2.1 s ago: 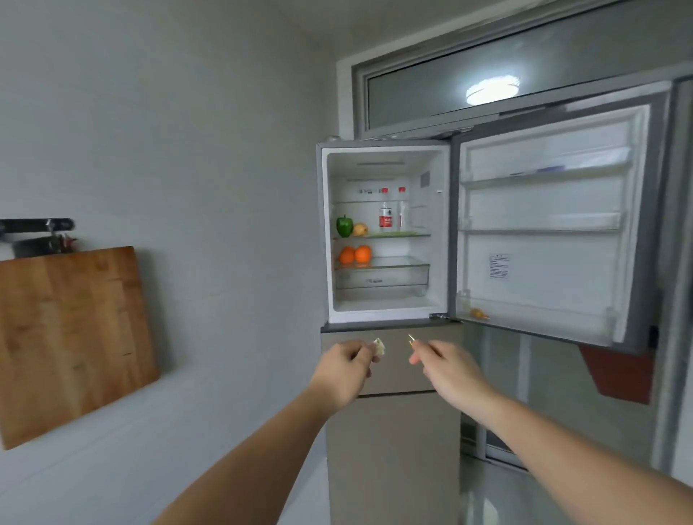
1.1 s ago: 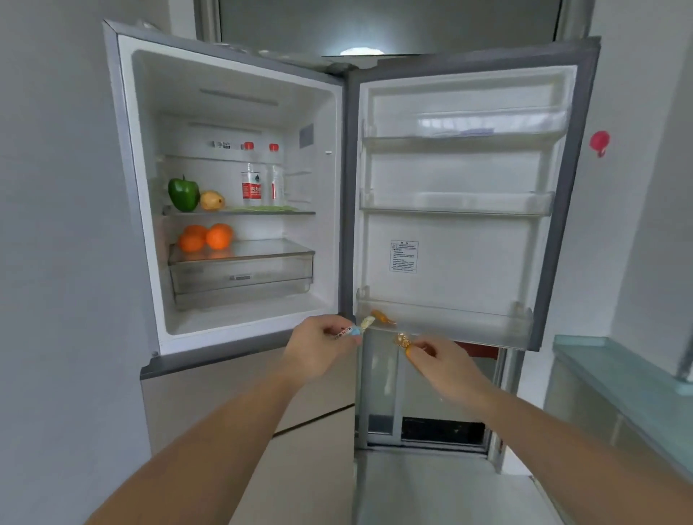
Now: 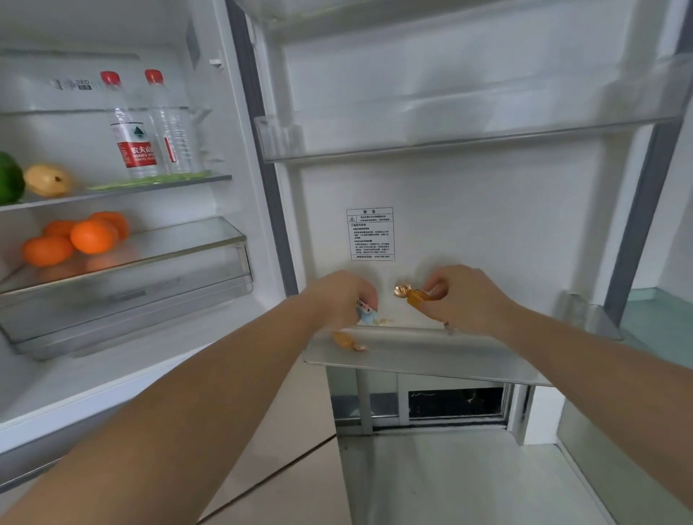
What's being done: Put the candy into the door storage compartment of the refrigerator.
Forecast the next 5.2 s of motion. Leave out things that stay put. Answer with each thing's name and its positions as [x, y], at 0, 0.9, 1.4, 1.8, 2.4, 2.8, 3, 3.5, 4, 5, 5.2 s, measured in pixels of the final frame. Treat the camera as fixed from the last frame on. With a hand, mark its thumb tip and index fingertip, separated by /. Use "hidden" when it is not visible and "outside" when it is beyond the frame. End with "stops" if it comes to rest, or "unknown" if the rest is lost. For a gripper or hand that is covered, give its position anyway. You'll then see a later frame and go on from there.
blue and white wrapped candy: [367, 314] [370, 333] [368, 338] [368, 338] [368, 338] hidden hidden hidden hidden hidden hidden
orange wrapped candy: [418, 298] [394, 337] [389, 341] [389, 341] [389, 341] hidden hidden hidden hidden hidden hidden
left hand: [350, 312]/[373, 309] [362, 330]/[378, 323] [396, 281]/[407, 280] [434, 303]/[445, 288] unknown
right hand: [411, 297]/[425, 297] [386, 332]/[406, 330] [417, 284]/[423, 277] [499, 326]/[524, 311] unknown

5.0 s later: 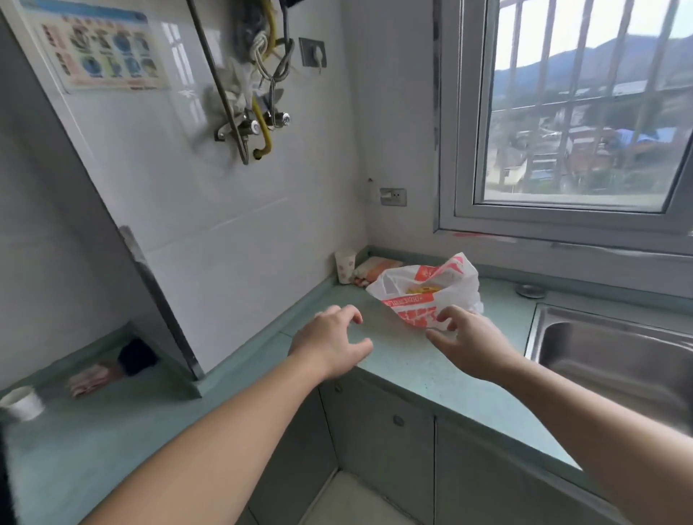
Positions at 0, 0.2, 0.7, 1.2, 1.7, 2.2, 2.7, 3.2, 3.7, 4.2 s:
pale pink wrapped candy: hidden hidden hidden hidden hidden [417, 288] [417, 288] [420, 264] hidden hidden
yellow wrapped candy: hidden [415, 290] [415, 290] [415, 290] [417, 283] [419, 276] [417, 285] [421, 253] [453, 209] [529, 215]
left hand: [370, 337]/[362, 319] [380, 307]/[373, 296] [391, 275]/[390, 276] [414, 285]/[419, 288] [419, 294]/[426, 284] [413, 289]/[425, 284] [416, 291]/[419, 286] [419, 262]/[424, 266] [428, 220]/[428, 226] [496, 227]/[494, 237]
right hand: [426, 328]/[433, 315] [423, 306]/[429, 297] [420, 269]/[428, 265] [446, 276]/[440, 280] [437, 293]/[438, 285] [428, 275]/[419, 272] [419, 285]/[416, 284] [419, 253]/[424, 264] [458, 214]/[465, 223] [542, 219]/[543, 239]

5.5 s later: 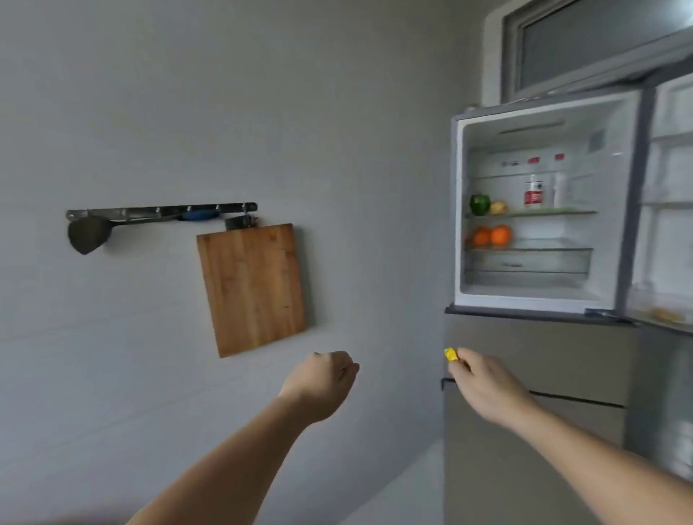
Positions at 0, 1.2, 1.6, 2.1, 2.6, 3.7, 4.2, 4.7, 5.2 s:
pale pink wrapped candy: hidden [543, 302] [584, 290] [683, 274] outside outside outside hidden hidden
yellow wrapped candy: [452, 354] [621, 311] [651, 301] outside outside outside stops
left hand: [352, 361]/[339, 379] [549, 301]/[542, 312] [587, 288]/[583, 297] [688, 271]/[687, 281] outside outside outside outside outside
right hand: [451, 353]/[468, 374] [617, 309]/[622, 326] [642, 295]/[639, 308] outside outside outside outside outside outside

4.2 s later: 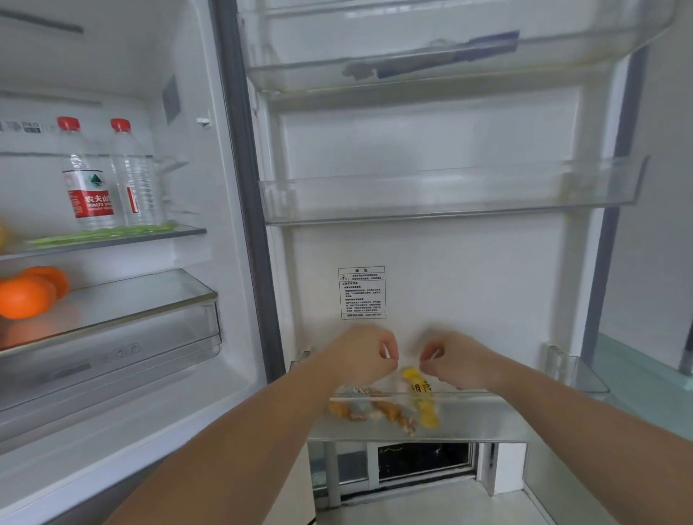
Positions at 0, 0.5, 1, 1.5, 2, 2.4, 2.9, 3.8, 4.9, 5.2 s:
left hand: [393, 360]/[397, 363] [378, 359]/[386, 347] [592, 484]/[593, 440] unknown
right hand: [426, 364]/[425, 366] [432, 372]/[438, 350] outside unknown

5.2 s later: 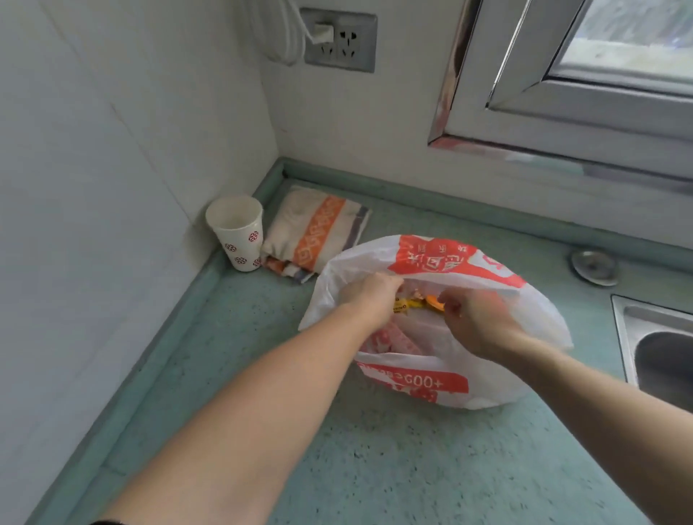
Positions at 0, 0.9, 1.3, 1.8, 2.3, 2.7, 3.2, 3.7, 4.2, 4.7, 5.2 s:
yellow wrapped candy: [404, 305] [395, 275] [424, 251] [518, 198] outside hidden hidden hidden hidden hidden hidden
orange wrapped candy: [435, 303] [427, 286] [502, 280] [647, 245] hidden hidden hidden hidden hidden hidden hidden
left hand: [387, 292]/[399, 284] [384, 284]/[387, 273] [439, 252]/[434, 248] [535, 190]/[504, 209] outside unknown
right hand: [452, 302]/[435, 301] [423, 279]/[411, 285] [470, 261]/[475, 283] [673, 217]/[625, 252] unknown

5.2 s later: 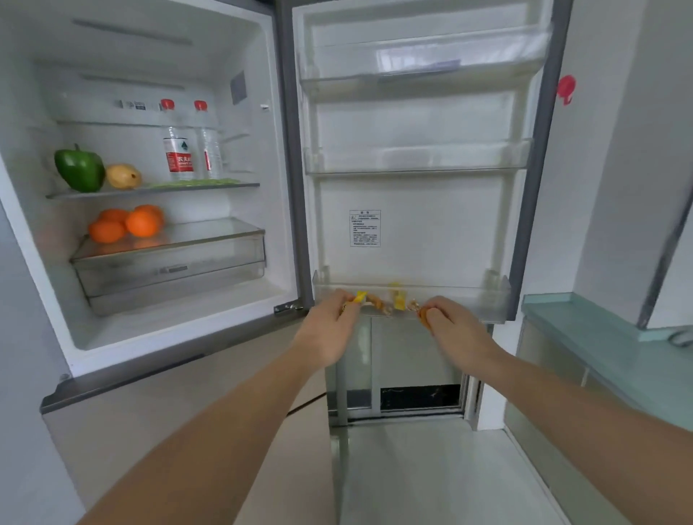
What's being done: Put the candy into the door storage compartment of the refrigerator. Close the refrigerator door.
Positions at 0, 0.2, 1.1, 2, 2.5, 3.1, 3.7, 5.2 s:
yellow wrapped candy: [355, 300] [380, 268] [424, 299] [423, 303] [423, 303] [423, 303] [423, 303] hidden
orange wrapped candy: [423, 314] [439, 278] [447, 288] [451, 308] [451, 308] [451, 308] [451, 308] hidden
refrigerator door: [417, 168] [417, 168] [417, 168] [417, 168] [414, 166] [412, 170] [402, 182] [173, 165]
left hand: [352, 298]/[363, 302] [378, 271]/[382, 276] [412, 288]/[428, 293] [418, 281]/[418, 288] [469, 306]/[473, 299] [486, 330]/[489, 316] [407, 371]/[411, 356] outside
right hand: [429, 311]/[422, 324] [441, 274]/[433, 281] [442, 284]/[448, 281] [438, 278]/[438, 281] [511, 286]/[506, 283] [560, 261]/[570, 238] [554, 255]/[536, 275] [53, 326]/[30, 233]

